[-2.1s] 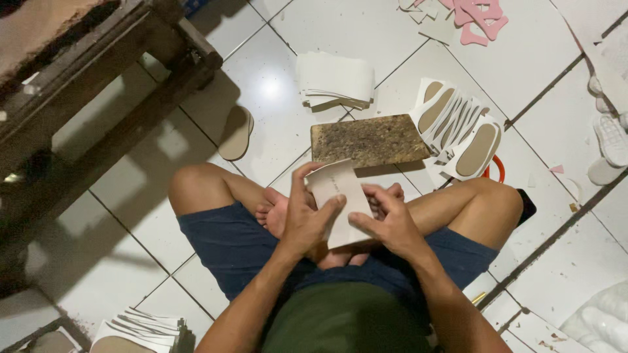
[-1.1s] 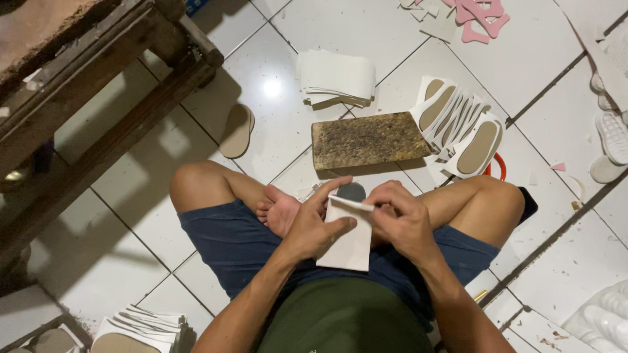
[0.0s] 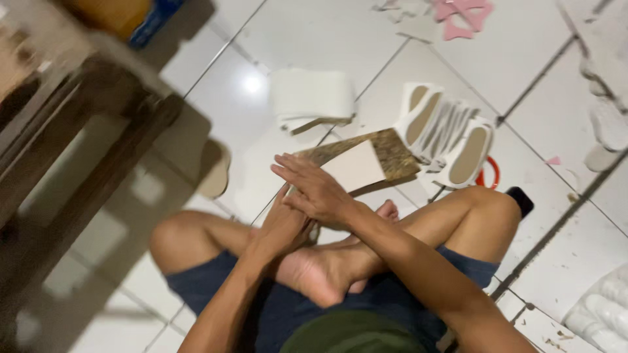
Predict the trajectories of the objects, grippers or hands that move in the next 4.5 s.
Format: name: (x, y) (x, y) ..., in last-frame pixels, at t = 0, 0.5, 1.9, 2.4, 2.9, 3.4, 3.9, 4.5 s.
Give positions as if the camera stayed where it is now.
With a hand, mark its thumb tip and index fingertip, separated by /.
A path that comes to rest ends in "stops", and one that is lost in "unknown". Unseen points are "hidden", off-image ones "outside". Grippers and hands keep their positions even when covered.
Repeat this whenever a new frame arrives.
white sheet with tan insole attached: (349, 168) (349, 170) (466, 150) stops
white rectangular lining sheet: (312, 93) (312, 93) (312, 93) (310, 93) (331, 73) (333, 168) stops
tan insole with dark underside: (214, 169) (214, 169) (214, 169) (217, 152) (227, 162) (292, 207) (335, 171) (332, 172)
left hand: (315, 222)/(320, 199) (320, 203)/(327, 181) (244, 166)/(231, 152) (233, 157)/(221, 144) (231, 154)/(226, 138) (284, 180)/(284, 168) (308, 174)/(305, 180) (309, 175)/(300, 184)
right hand: (292, 196)/(284, 163) (373, 125)/(360, 113) (459, 154)/(477, 140) (332, 119)/(332, 99) (351, 95)/(347, 88) (354, 188)/(351, 173) (363, 175)/(366, 162) (347, 185)/(355, 161)

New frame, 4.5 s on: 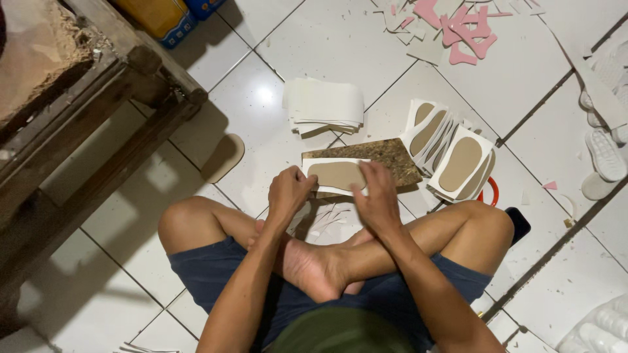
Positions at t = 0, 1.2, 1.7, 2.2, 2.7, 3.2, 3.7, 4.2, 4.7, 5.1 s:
white rectangular lining sheet: (337, 176) (351, 219) (352, 221) (347, 232) (341, 234) (348, 236) (337, 248) (344, 246) (344, 257) (342, 254)
tan insole with dark underside: (336, 176) hidden hidden (351, 202) (344, 208) (338, 215) (331, 221) hidden hidden hidden
left hand: (314, 178)/(304, 186) (340, 232)/(338, 211) (341, 239)/(341, 215) (338, 237)/(334, 208) (324, 214)/(326, 204) (323, 220)/(327, 215) (339, 241)/(332, 208) (328, 234)/(326, 214) (320, 223)/(320, 224) (325, 237)/(326, 228)
right hand: (349, 190)/(358, 167) (363, 202)/(362, 197) (365, 210)/(367, 204) (364, 219)/(367, 215) (354, 221)/(353, 215) (358, 219)/(356, 215) (346, 238)/(349, 233) (354, 228)/(352, 223) (344, 241)/(352, 240) (349, 238)/(350, 224)

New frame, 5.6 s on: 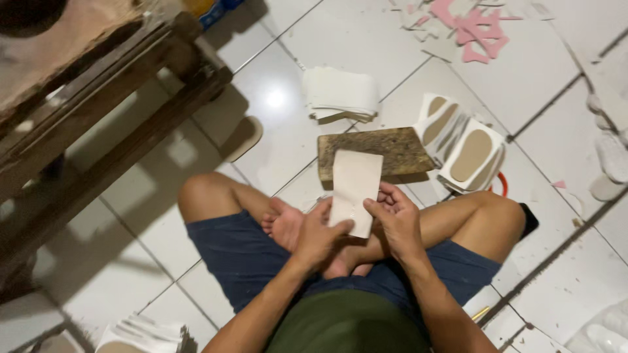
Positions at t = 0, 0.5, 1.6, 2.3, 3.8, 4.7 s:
white rectangular lining sheet: (355, 193) (339, 218) (354, 195) (360, 181) (356, 161) (352, 154)
left hand: (350, 219)/(344, 197) (360, 220)/(359, 208) (341, 211)/(343, 202) (352, 221)/(358, 218) (328, 170)/(327, 159) (318, 200)/(332, 166)
right hand: (370, 201)/(376, 183) (373, 216)/(371, 209) (370, 204)/(368, 202) (378, 195)/(372, 195) (369, 194)/(364, 189) (345, 152)/(352, 126)

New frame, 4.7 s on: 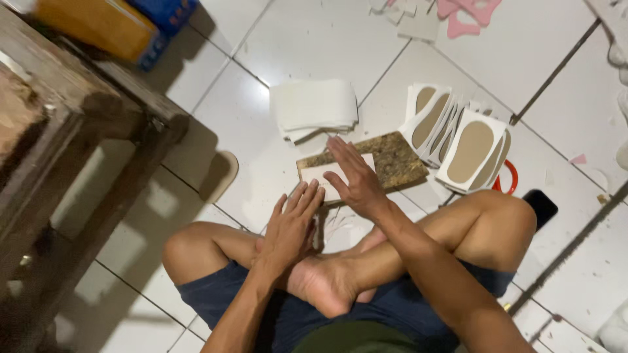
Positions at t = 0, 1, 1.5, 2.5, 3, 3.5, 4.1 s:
white rectangular lining sheet: (336, 176) (434, 137) stops
white rectangular lining sheet: (313, 105) (313, 105) (313, 105) (362, 124) (343, 175) stops
tan insole with dark underside: (218, 176) (218, 176) (218, 176) (249, 178) (321, 202) (342, 177) (342, 178)
left hand: (309, 227)/(318, 189) (286, 182)/(268, 164) (262, 171)/(236, 151) (250, 170)/(242, 159) (296, 192)/(296, 189) (316, 184)/(315, 191) (320, 181)/(309, 192)
right hand: (328, 174)/(330, 144) (448, 170)/(465, 153) (359, 137)/(363, 113) (375, 130)/(371, 122) (352, 205)/(347, 197) (373, 184)/(376, 171) (371, 187)/(370, 173)

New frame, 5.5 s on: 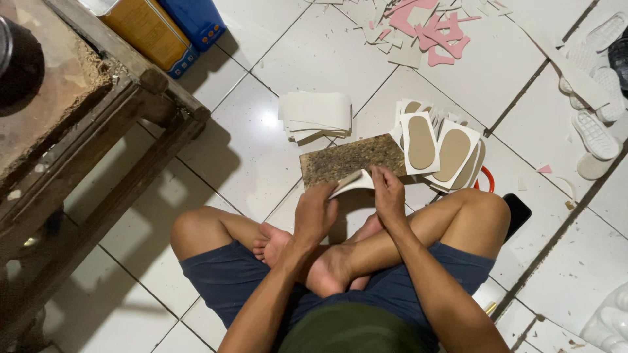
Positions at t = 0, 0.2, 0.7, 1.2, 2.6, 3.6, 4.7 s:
white rectangular lining sheet: (351, 182) (337, 201) (345, 208) (345, 205) (349, 206) (344, 206) (346, 211)
left hand: (336, 200)/(334, 185) (333, 204)/(333, 201) (333, 202)/(336, 199) (337, 205)/(334, 200) (340, 206)/(338, 203) (335, 201)/(336, 198) (328, 196)/(330, 196)
right hand: (374, 171)/(369, 169) (373, 172)/(367, 174) (368, 175)/(367, 174) (368, 175)/(366, 175) (368, 177)/(367, 177) (356, 187)/(355, 185) (357, 190)/(352, 191)

